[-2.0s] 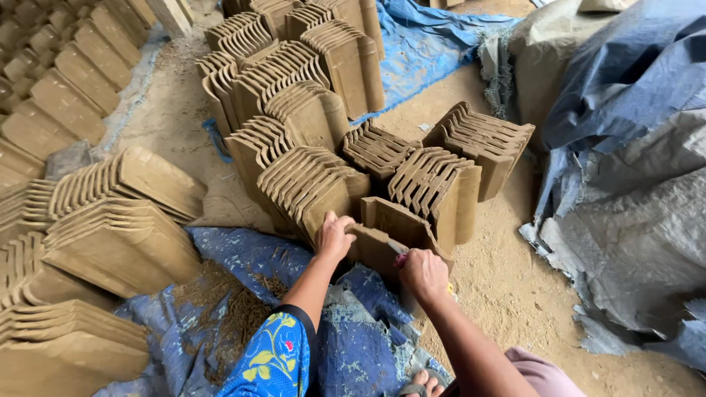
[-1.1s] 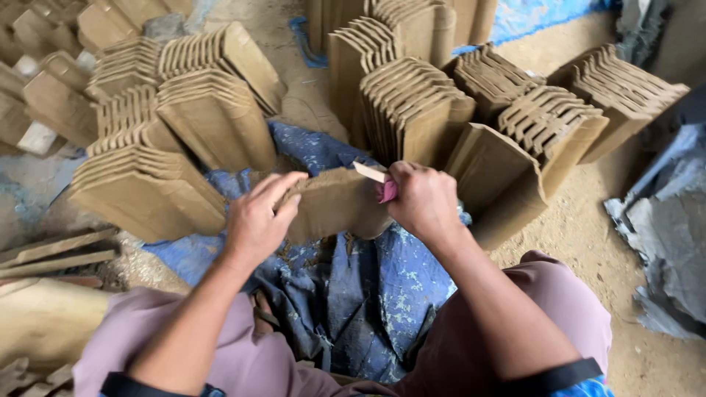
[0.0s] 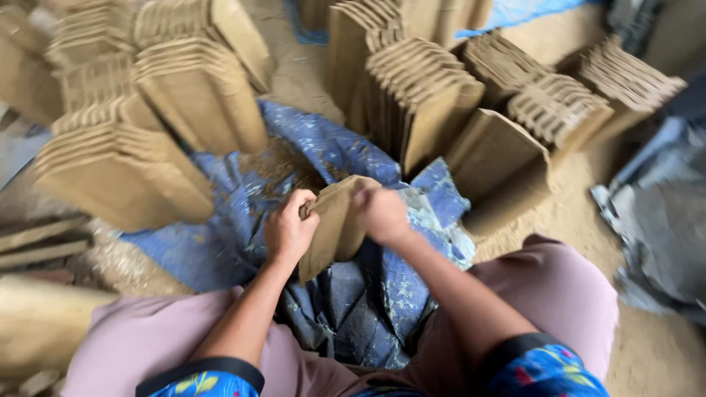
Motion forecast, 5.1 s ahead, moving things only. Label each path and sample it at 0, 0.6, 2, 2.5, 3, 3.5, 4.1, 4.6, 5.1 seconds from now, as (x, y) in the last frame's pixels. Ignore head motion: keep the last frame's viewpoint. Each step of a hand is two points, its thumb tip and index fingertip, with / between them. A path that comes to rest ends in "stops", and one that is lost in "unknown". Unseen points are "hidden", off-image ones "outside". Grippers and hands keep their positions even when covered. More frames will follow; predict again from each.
clay roof tile: (333, 225) (360, 216) (365, 221) (340, 223) (347, 219) (350, 219) (352, 219) (350, 218) (345, 224)
small knife with pink handle: (362, 195) (336, 230) (414, 194) (346, 214) (344, 242) (342, 238) (363, 245) (330, 247) (373, 203)
left hand: (312, 213)/(311, 199) (334, 233)/(333, 207) (343, 229)/(341, 209) (322, 237)/(312, 205) (327, 239)/(312, 203) (329, 242)/(319, 210) (335, 238)/(320, 203) (323, 233)/(315, 205) (329, 230)/(327, 208)
right hand: (360, 192)/(367, 202) (347, 245)/(353, 244) (413, 199)/(423, 203) (342, 212)/(340, 225) (338, 223)/(335, 241) (336, 239)/(339, 253) (349, 221)/(351, 237) (323, 234)/(325, 265) (375, 203)/(362, 216)

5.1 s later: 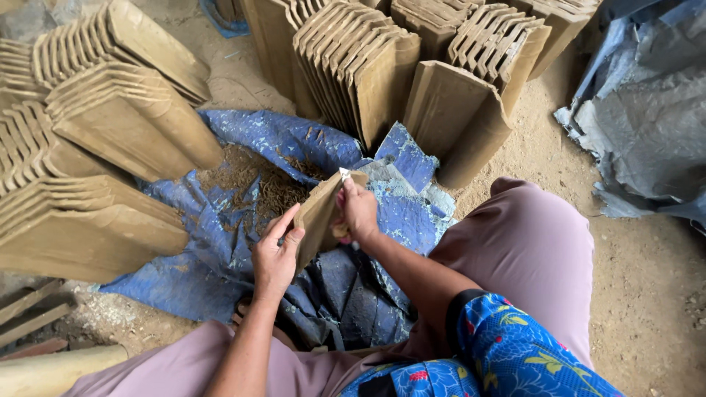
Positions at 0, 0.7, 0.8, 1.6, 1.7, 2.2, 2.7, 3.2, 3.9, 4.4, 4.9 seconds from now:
clay roof tile: (318, 215) (305, 214) (308, 216) (309, 235) (314, 238) (316, 233) (309, 236) (306, 241) (279, 244) (270, 244) (270, 243)
small knife with pink handle: (345, 185) (314, 204) (346, 185) (339, 220) (346, 216) (335, 208) (325, 224) (319, 228) (314, 226) (324, 225) (374, 225)
left hand: (303, 226)/(296, 203) (279, 217)/(272, 198) (275, 217)/(268, 198) (294, 232)/(289, 222) (298, 239)/(292, 227) (309, 230)/(298, 225) (306, 219)/(297, 222) (308, 216)/(297, 220) (224, 258)/(238, 240) (199, 265)/(217, 244) (193, 259)/(215, 242)
right hand: (347, 185)/(338, 201) (297, 218)/(304, 223) (340, 190)/(346, 184) (337, 239)/(339, 237) (356, 227)/(357, 228) (352, 215)/(349, 215) (326, 226)/(319, 246) (310, 234)/(321, 248) (310, 235)/(312, 235) (333, 232)/(332, 233) (371, 233)/(371, 239)

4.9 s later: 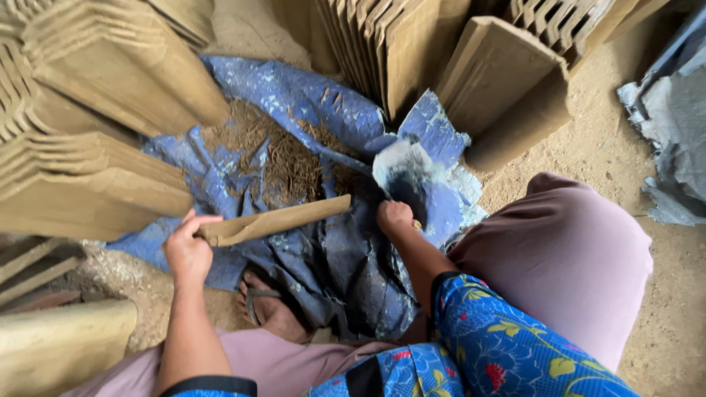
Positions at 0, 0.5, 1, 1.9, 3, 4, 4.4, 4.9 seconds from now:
clay roof tile: (276, 221) (270, 226) (286, 230) (304, 213) (303, 208) (294, 221) (284, 224) (279, 227)
small knife with pink handle: (388, 201) (365, 211) (380, 216) hidden (339, 180) (364, 173) (345, 181) (370, 184)
left hand: (193, 234)/(217, 217) (202, 236)/(222, 219) (234, 233)/(254, 217) (284, 246)/(288, 231) (275, 250)/(278, 228) (240, 225)/(234, 241) (225, 225)/(224, 243) (207, 229)/(210, 249)
right hand: (385, 210)/(384, 215) (325, 213)/(323, 219) (375, 219)/(378, 223) (305, 185)/(311, 184) (343, 172)/(338, 188) (376, 183)/(378, 183) (351, 196)/(352, 193) (370, 195)/(373, 194)

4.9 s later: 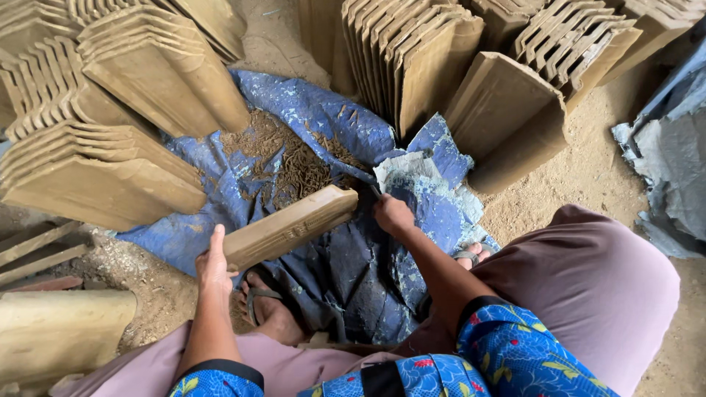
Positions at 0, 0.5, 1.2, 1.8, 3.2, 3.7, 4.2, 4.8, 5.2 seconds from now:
clay roof tile: (289, 228) (282, 228) (292, 235) (316, 214) (341, 210) (335, 219) (322, 197) (328, 243) (327, 227)
small knife with pink handle: (377, 195) (347, 194) (293, 219) (367, 158) (376, 160) (387, 177) (382, 170) (378, 198) (406, 217)
left hand: (223, 222)/(221, 243) (215, 232)/(212, 249) (280, 248)/(273, 250) (308, 218)/(296, 205) (329, 220)/(323, 204) (316, 236)/(311, 212) (284, 216)/(274, 201) (289, 239)/(281, 227) (274, 213)/(271, 204)
right hand: (377, 205)/(380, 206) (337, 206)/(339, 195) (297, 220)/(299, 219) (366, 154)/(375, 159) (380, 174)/(380, 174) (385, 193)/(381, 181) (363, 171)/(378, 176) (375, 210)/(380, 210) (381, 206)/(383, 208)

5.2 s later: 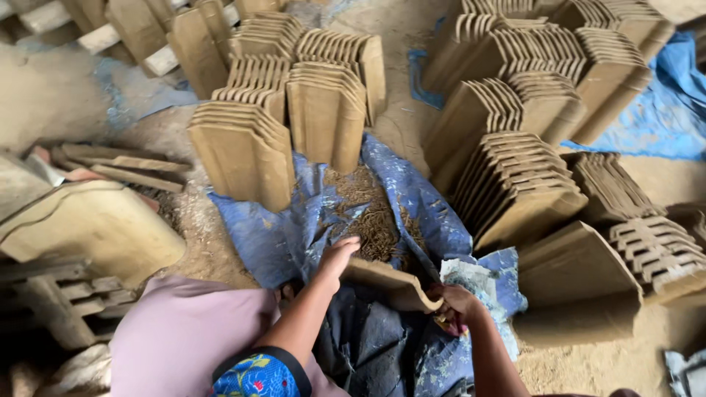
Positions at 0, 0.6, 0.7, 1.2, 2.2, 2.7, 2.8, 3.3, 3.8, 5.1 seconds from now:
clay roof tile: (388, 285) (365, 265) (345, 247) (244, 151) (265, 127) (322, 185) stops
clay roof tile: (574, 285) (574, 285) (574, 285) (574, 285) (574, 285) (574, 285) (574, 285) (565, 262) (538, 273) (518, 266)
small knife with pink handle: (450, 318) (428, 296) (409, 288) (404, 281) (398, 285) (474, 274) (547, 273) (599, 277) (614, 277) (591, 295)
left hand: (361, 247)/(359, 240) (347, 240)/(360, 247) (327, 219)/(339, 228) (236, 158)/(250, 157) (257, 159)/(268, 140) unknown
right hand: (432, 295)/(431, 299) (419, 266)/(410, 266) (400, 255)/(394, 265) (388, 280)/(387, 284) (387, 285)/(394, 294) (477, 288)/(469, 282) (543, 279)/(538, 277) (592, 296)/(591, 295) (620, 297)/(615, 292) (581, 298)/(606, 322)

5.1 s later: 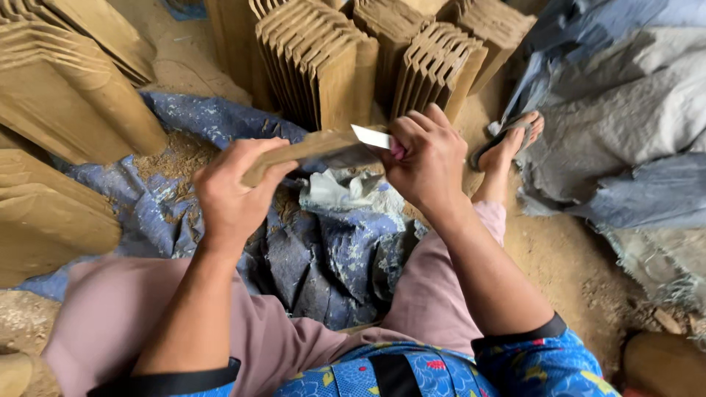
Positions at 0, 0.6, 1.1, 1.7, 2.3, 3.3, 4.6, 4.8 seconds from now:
clay roof tile: (325, 152) (256, 220) (236, 208) (282, 198) (301, 202) (312, 205) (287, 193) (283, 194)
small knife with pink handle: (382, 141) (342, 190) (415, 210) (292, 209) (319, 174) (340, 169) (259, 205) (261, 212)
worn blue tarp: (265, 215) (265, 215) (266, 216) (245, 213) stops
left hand: (296, 159)/(284, 145) (224, 213)/(208, 203) (202, 204)/(185, 197) (261, 199)/(249, 182) (286, 212)/(280, 186) (296, 218)/(291, 194) (249, 196)/(247, 176) (249, 196)/(248, 178)
right hand: (380, 148)/(400, 158) (323, 196)/(330, 186) (390, 204)/(388, 205) (296, 213)/(299, 209) (328, 191)/(329, 188) (343, 189)/(344, 187) (255, 198)/(257, 219) (259, 206)/(267, 219)

